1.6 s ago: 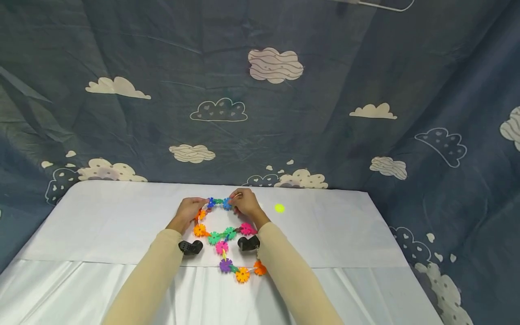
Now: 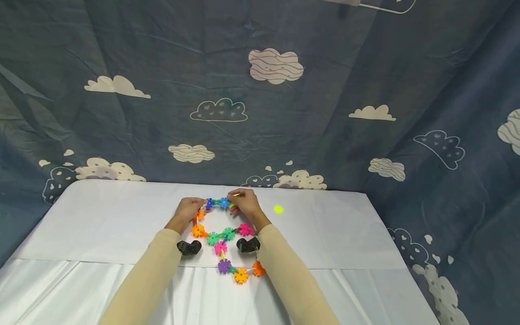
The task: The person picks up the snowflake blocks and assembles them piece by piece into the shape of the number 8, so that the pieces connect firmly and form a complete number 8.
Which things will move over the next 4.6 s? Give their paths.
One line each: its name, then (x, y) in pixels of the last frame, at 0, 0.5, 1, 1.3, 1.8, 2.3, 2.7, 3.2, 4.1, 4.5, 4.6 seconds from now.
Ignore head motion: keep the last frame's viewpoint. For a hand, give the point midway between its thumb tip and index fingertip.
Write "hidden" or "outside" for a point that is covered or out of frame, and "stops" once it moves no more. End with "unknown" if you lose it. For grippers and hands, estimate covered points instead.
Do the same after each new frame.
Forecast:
multicolored snowflake block assembly: (220, 237) (220, 237) (220, 238) (220, 238) (219, 240) (219, 244) (217, 247) stops
light blue snowflake block: (224, 203) (219, 204) (217, 201) (216, 198) (208, 204) (203, 207) (201, 211) stops
white snowflake block: hidden (256, 207) (256, 207) (256, 207) (257, 208) (230, 207) (211, 212) stops
left hand: (214, 201) (217, 197) (218, 199) (221, 195) (214, 200) (209, 205) (206, 208) stops
right hand: (236, 196) (264, 203) (264, 206) (265, 207) (266, 207) (241, 205) (224, 211) (220, 212) (218, 211) (224, 212) (226, 211)

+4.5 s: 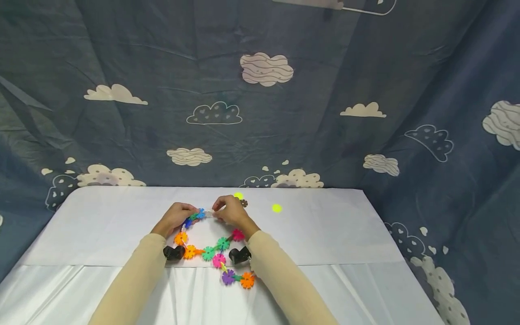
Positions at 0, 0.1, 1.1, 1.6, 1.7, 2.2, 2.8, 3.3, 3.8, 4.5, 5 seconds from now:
neon yellow snowflake block: (277, 209) (277, 209) (277, 209) (277, 209) (277, 209) (277, 209) (277, 209) (276, 208) (275, 208) (242, 198) (217, 208)
right hand: (222, 212) (225, 212) (261, 237) (256, 222) (254, 220) (255, 219) (251, 214) (258, 208) (284, 208) (250, 199) (226, 204)

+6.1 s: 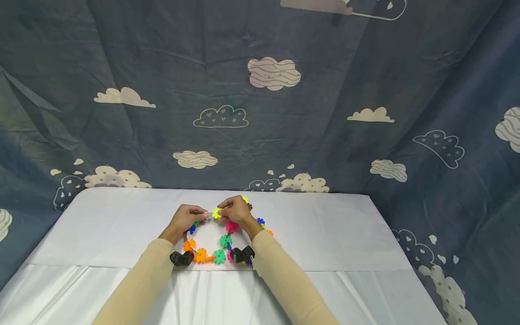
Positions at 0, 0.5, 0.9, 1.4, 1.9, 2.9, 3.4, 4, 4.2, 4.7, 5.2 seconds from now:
brown snowflake block: (249, 207) (249, 207) (249, 207) (247, 207) (246, 207) (222, 215) stops
left hand: (216, 213) (216, 214) (219, 209) (220, 210) (221, 211) (220, 211) (219, 211) (211, 212) (196, 221) (202, 250) (202, 237)
right hand: (226, 210) (224, 210) (225, 210) (252, 204) (256, 207) (231, 217) stops

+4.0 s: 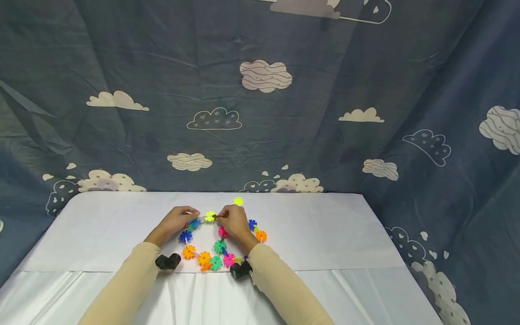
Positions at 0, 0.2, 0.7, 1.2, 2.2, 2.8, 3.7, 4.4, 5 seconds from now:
left hand: (207, 213) (191, 223) (197, 252) (197, 239) (204, 245) stops
right hand: (225, 218) (226, 217) (225, 217) (225, 217) (226, 215) (227, 213) (215, 263) (222, 251) (222, 245)

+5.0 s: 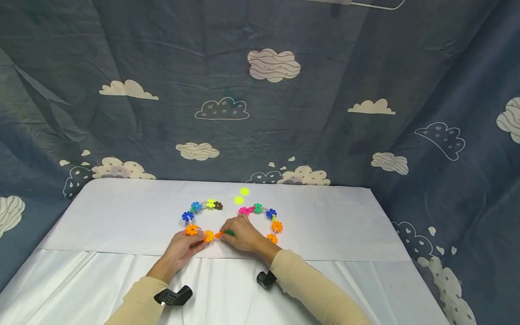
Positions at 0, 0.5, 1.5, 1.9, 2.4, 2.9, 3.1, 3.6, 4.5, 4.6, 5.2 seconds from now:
light blue snowflake block: (196, 207) (196, 205) (194, 206) (193, 205) (195, 204) (195, 205) (194, 206) (194, 211) (194, 212) (193, 213) (191, 219)
left hand: (212, 231) (212, 229) (215, 230) (217, 229) (217, 229) (218, 230) (218, 231) (217, 242) (205, 223) (207, 211) (218, 204)
right hand: (228, 234) (228, 234) (228, 232) (229, 232) (229, 232) (240, 226) (246, 222) (252, 220) (254, 220) (254, 219) (254, 215)

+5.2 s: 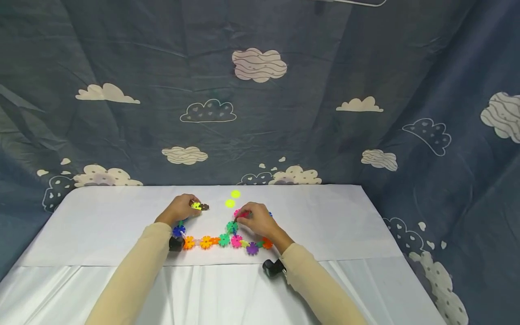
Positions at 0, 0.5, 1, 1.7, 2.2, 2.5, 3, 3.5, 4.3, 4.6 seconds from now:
light blue snowflake block: (180, 225) hidden hidden hidden hidden hidden hidden hidden (182, 213) (180, 213)
neon yellow snowflake block: (230, 203) (230, 203) (230, 203) (229, 201) (217, 201) (215, 201) (214, 202) (212, 203) stops
left hand: (209, 208) (211, 201) (213, 199) (214, 197) (215, 198) (215, 199) (214, 200) (213, 200) (217, 198) (218, 199)
right hand: (245, 218) (243, 203) (239, 202) (237, 198) (227, 197) (225, 198) (223, 199) (221, 200) (244, 190) (242, 194)

